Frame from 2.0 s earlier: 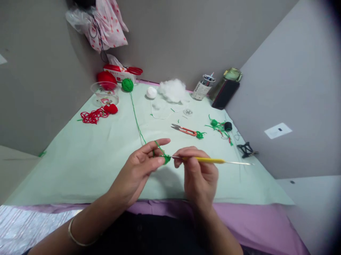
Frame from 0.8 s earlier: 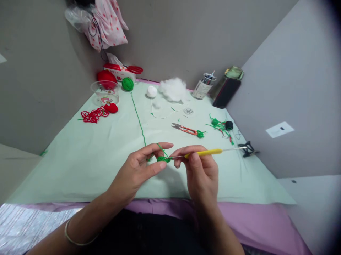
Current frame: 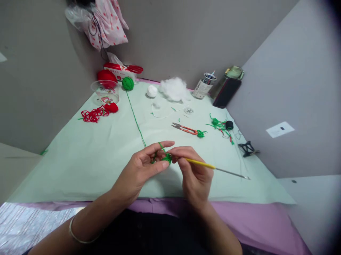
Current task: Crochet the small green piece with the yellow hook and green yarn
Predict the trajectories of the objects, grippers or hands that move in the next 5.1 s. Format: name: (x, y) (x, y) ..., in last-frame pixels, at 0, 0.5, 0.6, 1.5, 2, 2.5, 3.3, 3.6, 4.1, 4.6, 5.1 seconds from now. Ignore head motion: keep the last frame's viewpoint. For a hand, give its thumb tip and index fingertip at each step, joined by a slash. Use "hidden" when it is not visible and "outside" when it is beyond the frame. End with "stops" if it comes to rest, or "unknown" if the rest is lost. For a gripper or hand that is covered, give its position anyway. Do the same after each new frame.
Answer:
yellow crochet hook: (199, 163) (204, 158) (198, 159) (177, 192) (203, 164) (196, 161) (255, 143) (204, 148) (209, 156) (209, 150) (218, 165)
small green crochet piece: (167, 159) (166, 157) (169, 161) (166, 157) (165, 157) (166, 159) (258, 177) (177, 166) (174, 164) (171, 162) (166, 159)
right hand: (180, 156)/(171, 154) (186, 154)/(177, 153) (183, 153)/(174, 152) (171, 168)/(161, 161) (177, 158)/(168, 155) (181, 155)/(173, 154) (256, 151)/(251, 160) (192, 148)/(183, 152) (193, 154)/(183, 155) (199, 148)/(188, 153) (194, 160)/(183, 158)

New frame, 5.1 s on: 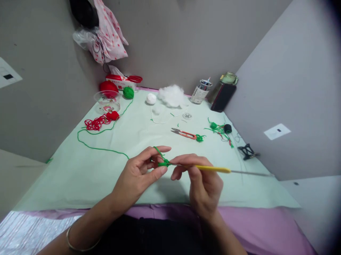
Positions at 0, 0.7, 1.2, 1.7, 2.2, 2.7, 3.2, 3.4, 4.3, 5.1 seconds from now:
yellow crochet hook: (210, 169) (200, 168) (196, 166) (203, 159) (183, 199) (199, 170) (195, 164) (198, 157) (199, 190) (191, 184)
left hand: (170, 166)/(171, 150) (173, 164)/(170, 145) (171, 164)/(172, 151) (167, 166)/(170, 152) (170, 167)/(166, 144) (171, 165)/(168, 144) (170, 163)/(171, 149) (169, 164)/(171, 151) (169, 165)/(167, 145) (168, 160)/(171, 148)
right hand: (190, 164)/(179, 163) (176, 164)/(168, 160) (182, 161)/(175, 161) (191, 159)/(180, 161) (169, 174)/(161, 169) (176, 165)/(169, 160) (182, 160)/(174, 158) (187, 156)/(178, 157) (174, 175)/(165, 168) (177, 169)/(171, 162)

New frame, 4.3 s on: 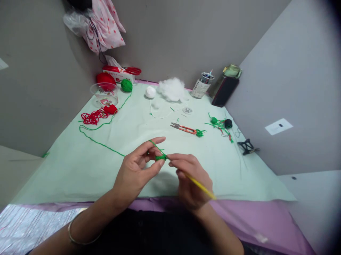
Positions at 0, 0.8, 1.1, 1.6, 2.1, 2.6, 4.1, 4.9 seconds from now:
yellow crochet hook: (199, 185) (191, 178) (198, 160) (204, 156) (201, 180) (198, 168) (197, 149) (200, 156)
left hand: (168, 159)/(166, 139) (168, 154)/(170, 142) (171, 160)/(172, 145) (167, 162)/(170, 146) (168, 162)/(168, 144) (170, 161)/(170, 142) (170, 160)/(170, 144) (167, 157)/(168, 141)
right hand: (173, 169)/(164, 162) (176, 163)/(171, 156) (183, 155)/(176, 154) (190, 155)/(179, 156) (174, 169)/(166, 161) (180, 160)/(170, 157) (188, 148)/(179, 151) (185, 154)/(176, 153)

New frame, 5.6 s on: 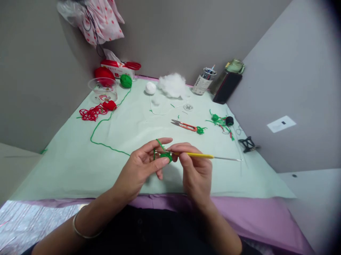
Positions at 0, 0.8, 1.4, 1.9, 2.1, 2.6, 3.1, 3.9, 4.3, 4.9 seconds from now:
yellow crochet hook: (197, 155) (208, 153) (209, 157) (208, 166) (198, 154) (206, 158) (208, 161) (197, 152) (202, 148) (209, 159)
small green crochet piece: (167, 157) (163, 156) (162, 155) (162, 152) (167, 158) (160, 154) (161, 150) (167, 158) (165, 157) (161, 153)
left hand: (171, 155)/(171, 139) (168, 157)/(168, 144) (166, 151)/(168, 138) (165, 149)/(169, 140) (169, 152)/(170, 140) (166, 153)/(166, 141) (165, 148)/(168, 137) (170, 155)/(170, 138) (169, 154)/(168, 137) (166, 151)/(167, 137)
right hand: (183, 150)/(176, 149) (192, 151)/(182, 151) (191, 155)/(180, 151) (185, 157)/(176, 151) (185, 150)/(176, 150) (188, 154)/(176, 152) (185, 155)/(175, 150) (185, 149)/(177, 149) (192, 146)/(181, 149) (188, 154)/(178, 151)

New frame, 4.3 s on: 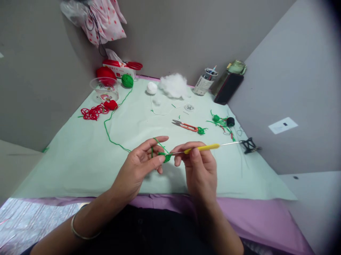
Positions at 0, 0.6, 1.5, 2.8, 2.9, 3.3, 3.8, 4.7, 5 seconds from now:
yellow crochet hook: (204, 148) (210, 159) (201, 155) (187, 183) (183, 185) (203, 161) (199, 155) (201, 150) (206, 151)
right hand: (193, 146)/(182, 149) (189, 154)/(179, 152) (183, 152)/(174, 150) (172, 163)/(164, 157) (173, 162)/(166, 156) (178, 156)/(170, 151) (186, 150)/(179, 150) (190, 148)/(181, 150) (194, 149)/(183, 151)

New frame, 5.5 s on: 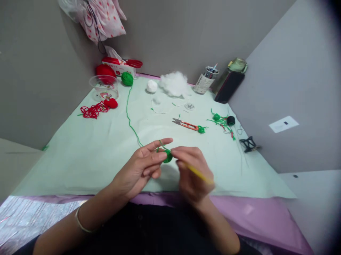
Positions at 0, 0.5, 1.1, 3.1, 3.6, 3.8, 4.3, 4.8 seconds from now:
yellow crochet hook: (198, 174) (179, 181) (201, 148) hidden hidden hidden (144, 123) (148, 125)
small green crochet piece: (167, 156) (162, 152) (168, 155) hidden hidden hidden (154, 115) hidden
black and red pen: hidden hidden hidden (212, 68) (222, 61) (228, 51) (174, 95) (176, 104)
right hand: (180, 158)/(172, 153) (172, 159)/(165, 152) (191, 145)/(182, 147) (210, 63)/(213, 59) (233, 48)/(233, 46) (242, 38)/(244, 33) (191, 71)/(190, 70) (174, 96)/(169, 102)

